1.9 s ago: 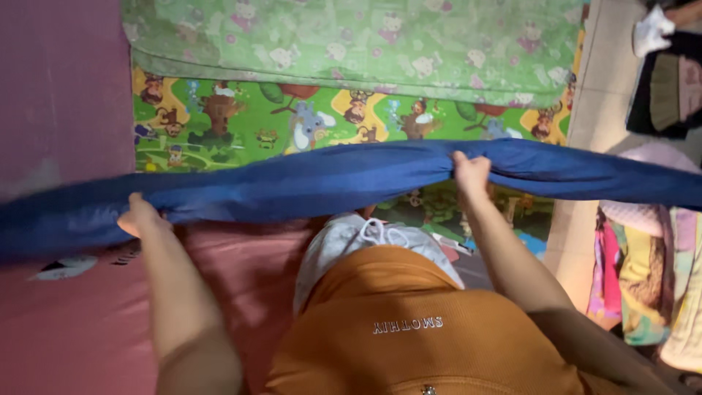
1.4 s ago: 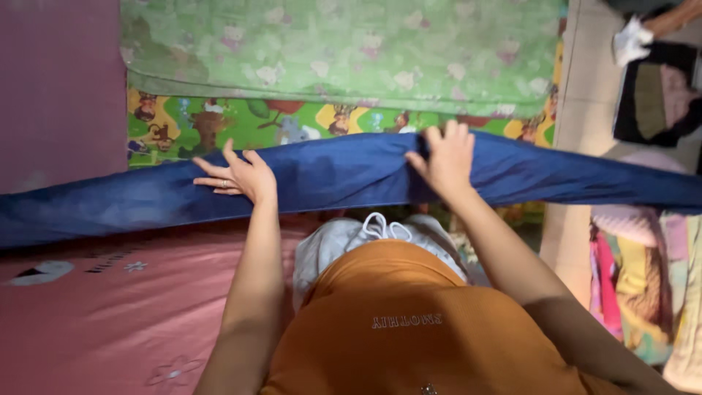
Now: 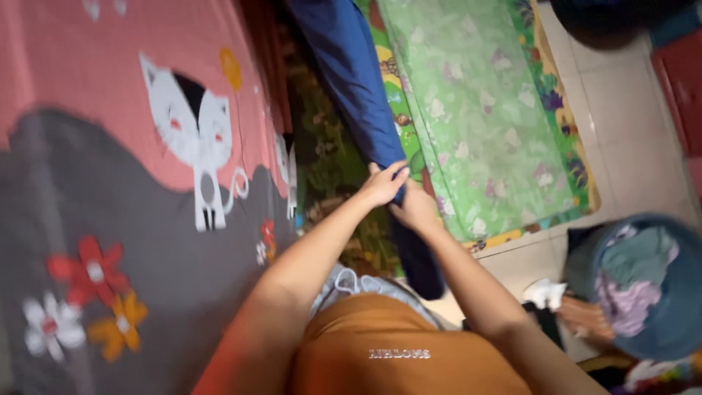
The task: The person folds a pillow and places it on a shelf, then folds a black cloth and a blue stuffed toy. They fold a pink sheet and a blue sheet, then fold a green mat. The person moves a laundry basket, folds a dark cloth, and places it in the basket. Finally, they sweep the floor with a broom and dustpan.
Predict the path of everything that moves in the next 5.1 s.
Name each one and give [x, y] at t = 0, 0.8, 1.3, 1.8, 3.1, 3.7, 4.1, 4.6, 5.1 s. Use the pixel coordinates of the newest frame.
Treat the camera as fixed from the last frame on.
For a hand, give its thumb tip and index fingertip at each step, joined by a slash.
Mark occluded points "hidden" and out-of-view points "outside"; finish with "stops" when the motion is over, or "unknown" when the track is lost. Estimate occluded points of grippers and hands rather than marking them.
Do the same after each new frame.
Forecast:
blue mattress: [340, 60] [239, 143] [229, 116] [340, 33] stops
green Hello Kitty mat: [477, 104] [477, 104] [477, 104] [477, 104] [477, 104] [477, 104] [477, 104] [424, 86] [446, 142]
left hand: [407, 169]/[403, 158] [232, 201]/[217, 204] [316, 168]/[302, 153] [350, 97]/[338, 81] outside outside [356, 13]/[351, 19] outside [449, 38]/[455, 34]
right hand: [390, 203]/[406, 176] [232, 253]/[225, 234] [352, 176]/[353, 166] [405, 107]/[413, 100] outside [357, 26]/[376, 38] [385, 68]/[397, 65] [368, 42]/[393, 44] [430, 48]/[439, 55]

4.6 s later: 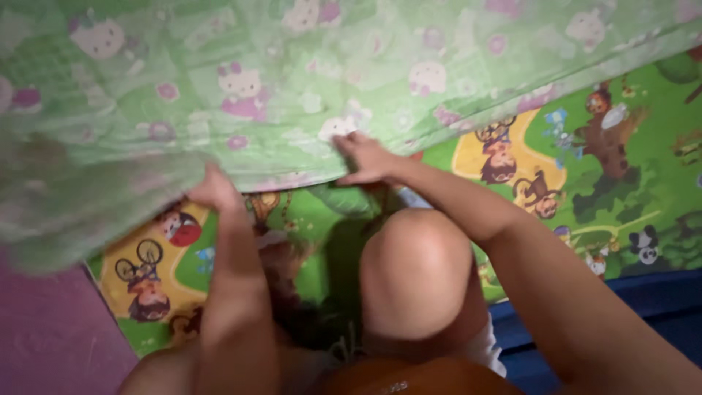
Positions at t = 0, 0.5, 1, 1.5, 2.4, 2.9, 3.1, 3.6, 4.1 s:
green Hello Kitty mat: [373, 71] [465, 25] [475, 24] [450, 16] [346, 65] [307, 68] [304, 75] [316, 66] [252, 50]
left hand: [212, 161]/[191, 159] [392, 7]/outside [357, 130]/[329, 118] [364, 124]/[355, 118] [235, 185]/[201, 167] [350, 166]/[369, 138] [335, 169]/[353, 147] [232, 156]/[236, 140] [365, 152]/[336, 121]
right hand: [341, 184]/[333, 136] [358, 60]/[369, 38] [478, 87]/[488, 88] [474, 93]/[473, 92] [428, 131]/[432, 126] [522, 98]/[524, 105] [501, 102]/[507, 103] [546, 132]/[538, 131] [322, 65]/[323, 18]

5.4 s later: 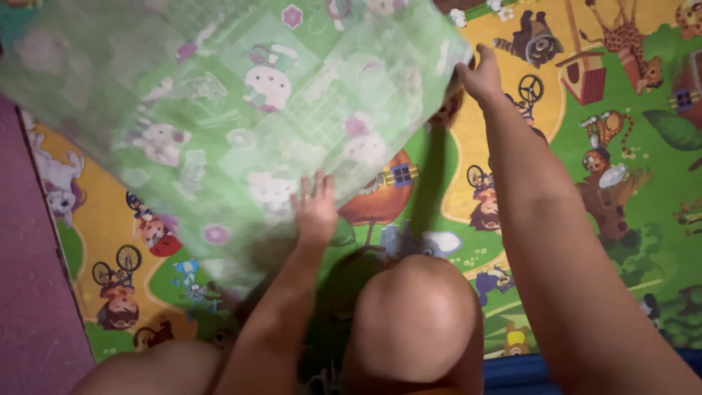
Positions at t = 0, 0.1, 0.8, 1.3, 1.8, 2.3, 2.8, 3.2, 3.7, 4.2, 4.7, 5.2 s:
green Hello Kitty mat: [247, 110] [242, 123] [241, 137] [308, 135] [521, 32] [572, 281] outside outside outside stops
left hand: [326, 200]/[327, 177] [304, 211]/[303, 193] [297, 238]/[281, 208] [334, 256]/[296, 219] [382, 222]/[375, 183] [387, 220]/[411, 200] [366, 341]/[400, 323] [342, 372]/[374, 352] [334, 312]/[354, 288] [253, 159]/[259, 141] [185, 48]/[195, 33] outside
right hand: [456, 67]/[478, 47] [437, 77]/[459, 62] [399, 105]/[404, 96] [411, 133]/[406, 123] [554, 93]/[590, 71] outside outside outside [366, 390]/[396, 382] [328, 229]/[354, 209] [337, 115]/[357, 101] [290, 29]/[311, 23]

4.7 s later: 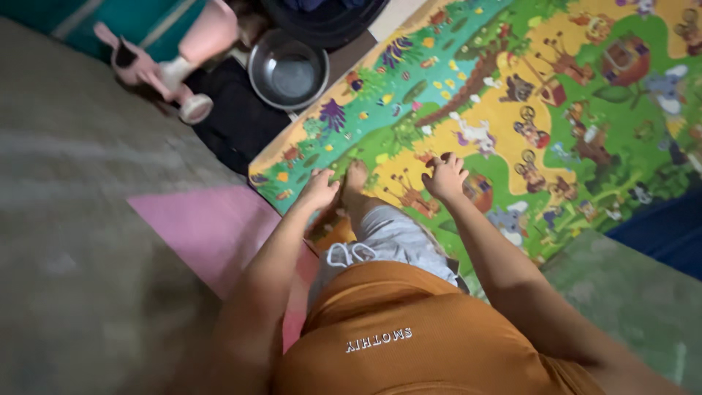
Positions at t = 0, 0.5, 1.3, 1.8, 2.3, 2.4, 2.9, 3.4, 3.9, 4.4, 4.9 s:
colorful animal play mat with silver backing: [494, 126] [494, 126] [494, 126] [494, 126] [494, 126] [494, 126] [397, 181] [417, 188] [480, 161] [388, 220] [361, 264]
left hand: [336, 183]/[330, 172] [297, 129]/[296, 121] [289, 97]/[296, 94] [299, 107]/[312, 99] [299, 117]/[308, 113] [300, 120]/[308, 115] [300, 115]/[308, 110] [287, 104]/[296, 102] [338, 112]/[345, 112] [307, 202]/[317, 199] [295, 262]/[308, 256]
right hand: [424, 178]/[429, 166] [382, 149]/[388, 140] [296, 167]/[307, 170] [314, 148]/[323, 146] [317, 144]/[327, 140] [318, 144]/[329, 136] [327, 146]/[329, 140] [344, 162]/[346, 166] [410, 167]/[413, 165] [365, 276]/[374, 275] [355, 352]/[370, 348]

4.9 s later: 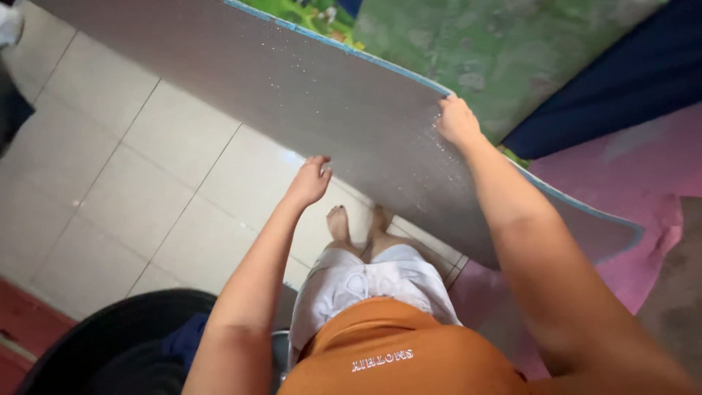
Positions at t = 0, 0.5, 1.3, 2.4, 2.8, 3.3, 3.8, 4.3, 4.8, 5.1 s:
colorful animal play mat with silver backing: [351, 115] [377, 80] outside outside stops
left hand: [330, 169]/[328, 159] [364, 152]/[359, 139] [605, 55]/[568, 48] unknown
right hand: [442, 120]/[438, 105] [509, 56]/[512, 43] [622, 34]/[610, 25] outside outside outside outside outside outside outside

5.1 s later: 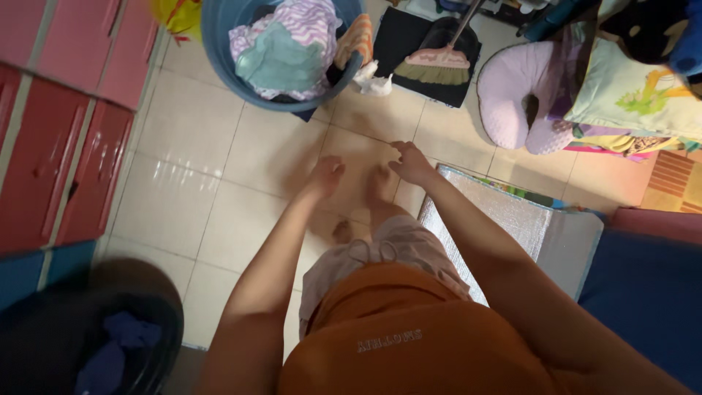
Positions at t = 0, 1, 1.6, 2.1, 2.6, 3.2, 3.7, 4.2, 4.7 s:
blue laundry basket: [285, 42] [285, 42] [272, 59] [275, 55] [279, 54] [281, 52] [261, 61] stops
small white cloth: [372, 80] [372, 80] [370, 74] [380, 13] [332, 14] stops
orange striped cloth: [354, 42] [354, 42] [354, 42] [354, 42] [364, 38] [316, 37] stops
crumpled beige cloth: hidden hidden hidden hidden hidden hidden [363, 52] [368, 51] outside
left hand: [343, 166]/[341, 161] [362, 73]/[355, 58] [362, 66]/[351, 54] [359, 72]/[352, 57] [357, 81]/[349, 68] [349, 81]/[348, 68] [331, 94]/[320, 70] [355, 65]/[342, 49] [355, 67]/[344, 51]
right hand: [391, 165]/[392, 144] [386, 86]/[378, 66] [382, 94]/[375, 79] [391, 40]/[385, 21] [365, 38]/[372, 33] [384, 13]/[385, 11] [363, 52]/[372, 46] [357, 59]/[363, 46] [385, 1]/outside

